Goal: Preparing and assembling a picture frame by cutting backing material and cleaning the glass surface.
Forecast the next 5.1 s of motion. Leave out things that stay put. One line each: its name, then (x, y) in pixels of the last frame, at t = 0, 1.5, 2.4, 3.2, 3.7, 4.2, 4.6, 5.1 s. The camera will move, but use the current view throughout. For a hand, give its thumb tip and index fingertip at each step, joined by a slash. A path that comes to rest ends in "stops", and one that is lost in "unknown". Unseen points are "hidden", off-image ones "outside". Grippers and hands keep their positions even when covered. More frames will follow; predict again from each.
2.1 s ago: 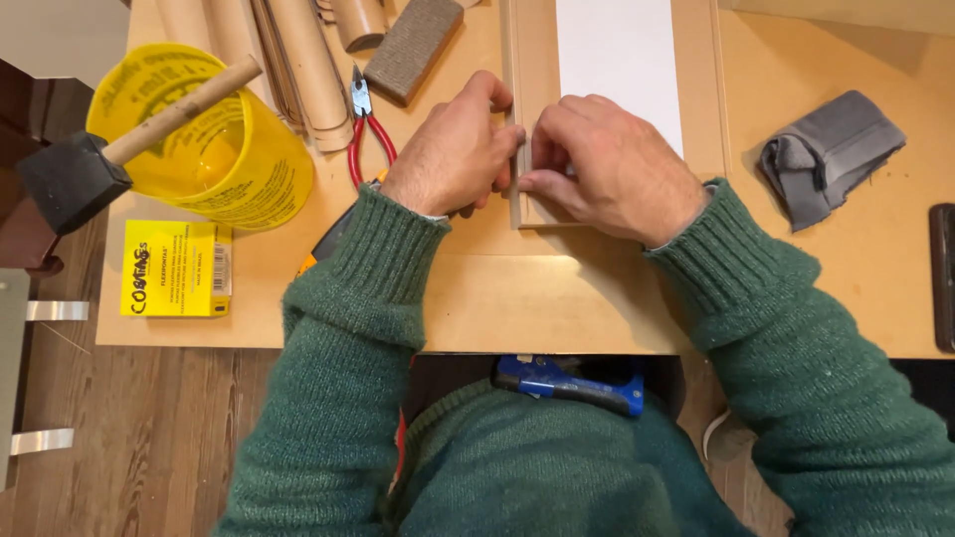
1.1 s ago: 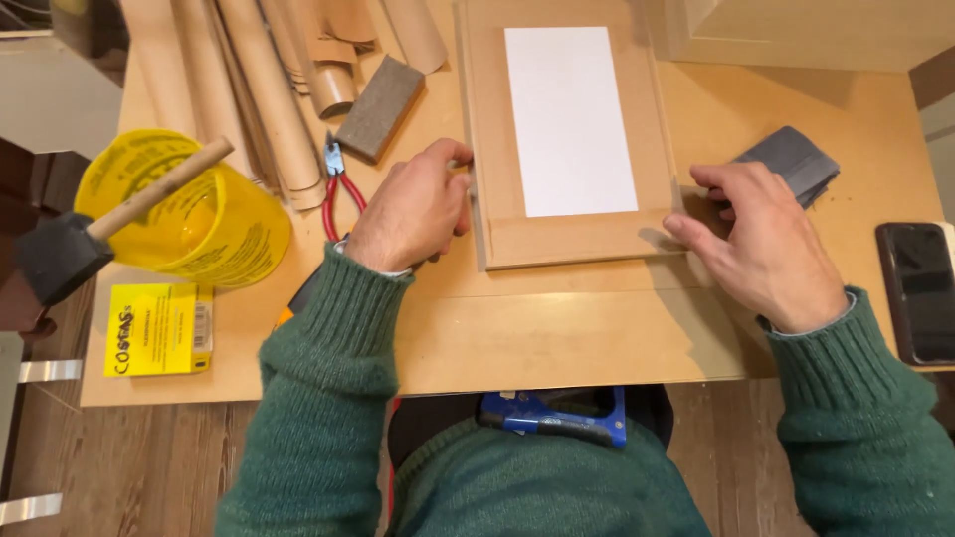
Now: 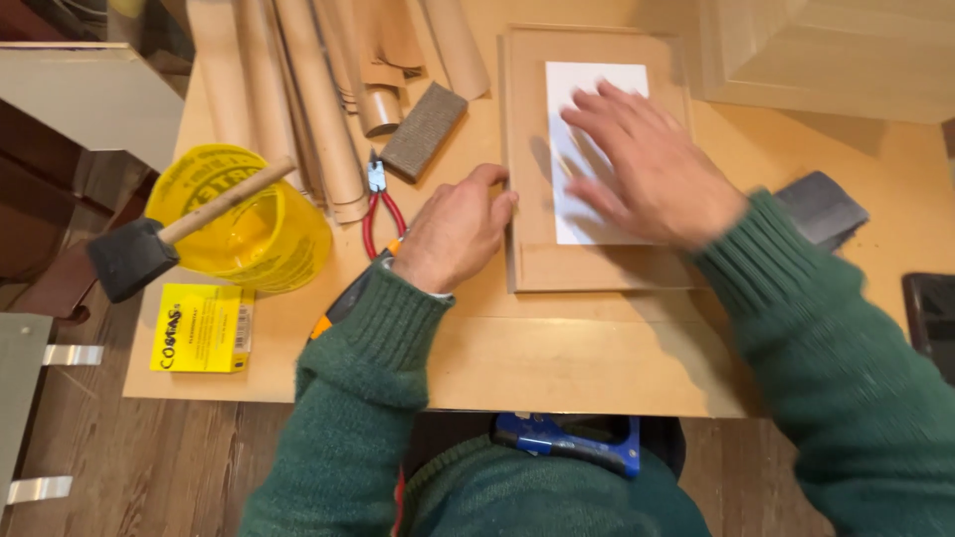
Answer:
picture frame with brown-taped back: (600, 155) (585, 40) (590, 25) (581, 31) (576, 73) (594, 193) (598, 187) (591, 174)
curled brown paper strip: (455, 48) (455, 48) outside (408, 5) (429, 59) stops
left hand: (510, 199)/(501, 175) (484, 108)/(487, 71) (417, 24)/(413, 15) (419, 72)/(406, 71) (480, 136)/(451, 106) (514, 235)/(485, 187) (550, 71)/(498, 22) (511, 48)/(474, 37)
right hand: (573, 197)/(571, 115) (640, 127)/(684, 58) (649, 114)/(695, 50) (639, 119)/(686, 57) (635, 193)/(676, 125) (699, 310)/(743, 243) (678, 322)/(708, 299) (690, 300)/(727, 254)

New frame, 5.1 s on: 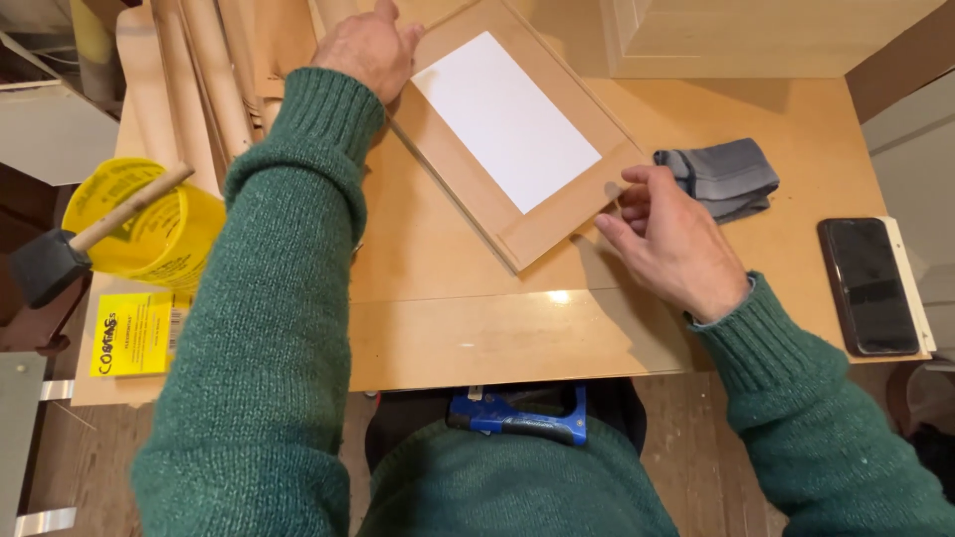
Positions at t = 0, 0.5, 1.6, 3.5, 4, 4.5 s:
picture frame with brown-taped back: (504, 124) (483, 76) outside (478, 68) stops
left hand: (414, 20)/(386, 20) (376, 17)/(327, 18) (403, 82)/(350, 13) outside unknown
right hand: (604, 220)/(634, 176) (570, 153)/(613, 94) (598, 69)/(612, 44) outside outside (934, 54)/(890, 116)

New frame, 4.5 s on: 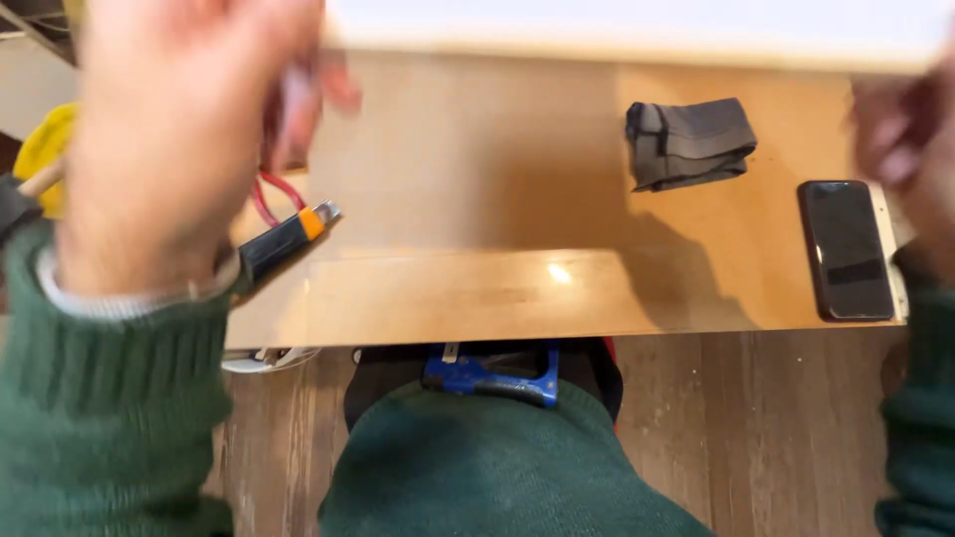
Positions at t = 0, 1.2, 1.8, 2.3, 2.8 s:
light wooden frame with white backing: (627, 27) (487, 184) (485, 187) (485, 190) (478, 185)
folded gray cloth: (689, 143) (714, 165) (703, 170) stops
left hand: (303, 3)/(323, 87) (330, 243)/(336, 205) (346, 240)/(364, 210) (326, 238)/(361, 206) (310, 244)/(350, 211)
right hand: outside/(905, 118) (684, 206)/(716, 160) (628, 279)/(636, 192) (631, 282)/(633, 196) (628, 277)/(630, 188)

